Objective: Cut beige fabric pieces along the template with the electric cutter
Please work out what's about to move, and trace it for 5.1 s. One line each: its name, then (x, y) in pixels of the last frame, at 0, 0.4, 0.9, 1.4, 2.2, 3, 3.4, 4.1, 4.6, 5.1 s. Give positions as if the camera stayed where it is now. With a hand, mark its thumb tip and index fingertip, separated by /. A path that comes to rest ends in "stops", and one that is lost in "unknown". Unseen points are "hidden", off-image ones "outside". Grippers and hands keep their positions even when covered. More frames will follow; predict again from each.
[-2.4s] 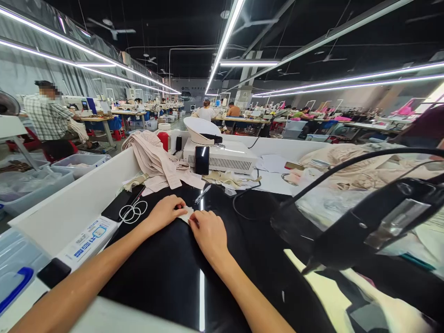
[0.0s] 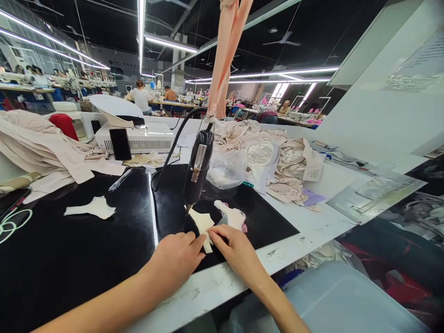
sheer translucent fabric piece: hidden (224, 218) (212, 197) (216, 240) (132, 272) (106, 261) (103, 265) (112, 256) stops
sheer translucent fabric piece: hidden hidden hidden hidden (216, 222) (216, 222) (216, 222) (216, 222) (216, 222) (225, 217)
left hand: (199, 255)/(203, 237) (201, 254)/(203, 241) (199, 253)/(205, 239) (193, 253)/(199, 250) (146, 250)/(145, 255) (116, 241)/(109, 245) (118, 240)/(114, 243) (120, 235)/(127, 232) (115, 235)/(121, 233) (114, 236)/(121, 234)
right hand: (212, 230)/(205, 239) (213, 224)/(209, 234) (218, 185)/(212, 190) (227, 210)/(212, 216) (157, 243)/(156, 235) (141, 256)/(141, 261) (136, 265)/(135, 272) (156, 256)/(145, 255) (227, 236)/(221, 233) (230, 219)/(225, 224)

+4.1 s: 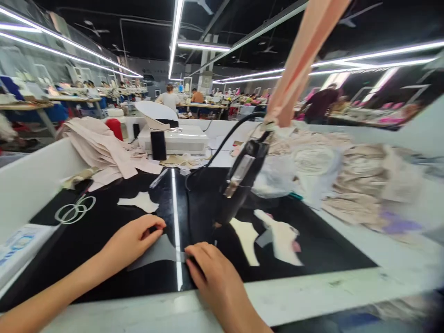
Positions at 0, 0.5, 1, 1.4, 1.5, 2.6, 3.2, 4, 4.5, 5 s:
sheer translucent fabric piece: (269, 237) (269, 237) (281, 233) (316, 217) (306, 217) (330, 238) (427, 282) hidden outside (202, 290)
left hand: (161, 231)/(166, 229) (157, 230)/(160, 230) (156, 232)/(159, 230) (155, 231)/(159, 230) (156, 231)/(160, 230) (286, 295)/(294, 281) (277, 275)/(274, 256) unknown
right hand: (195, 259)/(185, 255) (275, 254)/(267, 250) (279, 235)/(270, 239) (346, 202)/(335, 203) (343, 201)/(333, 203) (326, 216)/(318, 213) (383, 228)/(363, 225) (354, 294)/(323, 283) (273, 281)/(250, 268) (231, 239)/(211, 240)

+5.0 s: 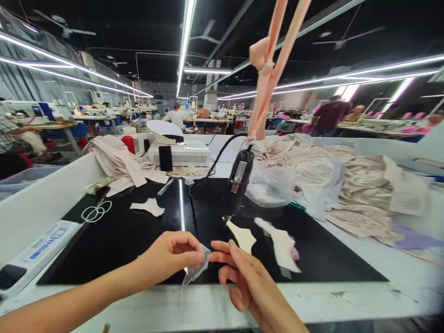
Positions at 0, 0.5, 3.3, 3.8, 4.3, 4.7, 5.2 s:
sheer translucent fabric piece: (196, 265) (193, 262) (169, 224) (170, 228) (160, 229) (179, 229) (174, 238)
left hand: (208, 259)/(201, 259) (192, 271)/(191, 269) (151, 219)/(146, 224) (149, 218)/(145, 222) (156, 224)/(151, 225) (165, 222)/(167, 214) (172, 228)/(168, 238)
right hand: (227, 238)/(211, 243) (199, 246)/(202, 258) unknown

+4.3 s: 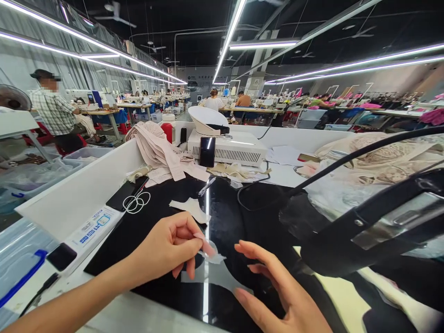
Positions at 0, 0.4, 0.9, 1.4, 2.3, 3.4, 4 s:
sheer translucent fabric piece: (210, 251) (235, 257) (230, 269) (218, 283) (213, 272) (214, 273) (216, 270)
left hand: (204, 242)/(197, 242) (219, 245)/(218, 231) (228, 257)/(219, 264) (228, 263)/(219, 274) (203, 265)/(200, 273) (205, 270)/(199, 276) (203, 275)/(207, 280)
right hand: (238, 281)/(237, 243) (225, 256)/(225, 267) unknown

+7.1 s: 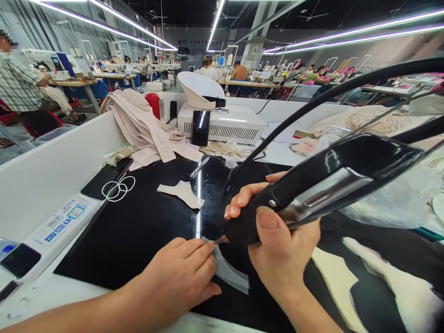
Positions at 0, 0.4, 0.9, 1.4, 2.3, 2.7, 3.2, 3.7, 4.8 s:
black handheld electric cutter: (323, 190) (325, 190) (320, 188) (302, 189) (371, 211) hidden outside outside outside
left hand: (226, 285)/(214, 262) (227, 286)/(214, 261) (224, 284)/(212, 260) (225, 285)/(213, 261) (220, 283)/(216, 262) (217, 277)/(215, 263) (237, 291)/(234, 280) (235, 281)/(233, 278) (234, 285)/(236, 279)
right hand: (258, 202)/(273, 187) (260, 200)/(277, 187) (256, 194)/(273, 186) (248, 194)/(266, 186) (291, 219)/(307, 194) (362, 284)/(355, 232) (356, 287)/(352, 237) (356, 284)/(355, 238) (334, 262)/(350, 230)

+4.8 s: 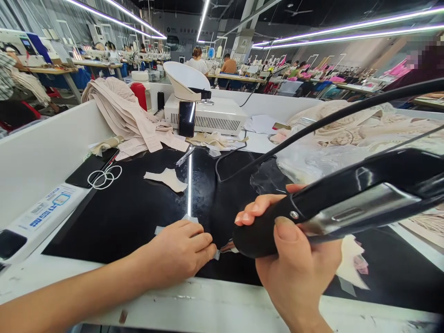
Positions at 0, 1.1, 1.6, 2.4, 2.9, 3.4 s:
black handheld electric cutter: (343, 205) (295, 181) (237, 164) (218, 164) (223, 159) (221, 162)
left hand: (212, 252)/(214, 248) (162, 240)/(172, 222) (165, 229)/(166, 227) (164, 231)/(168, 223) (165, 234)/(170, 224) (164, 232)/(166, 230)
right hand: (274, 212)/(290, 191) (238, 204)/(249, 171) (189, 181)/(209, 161) (176, 178)/(196, 159) stops

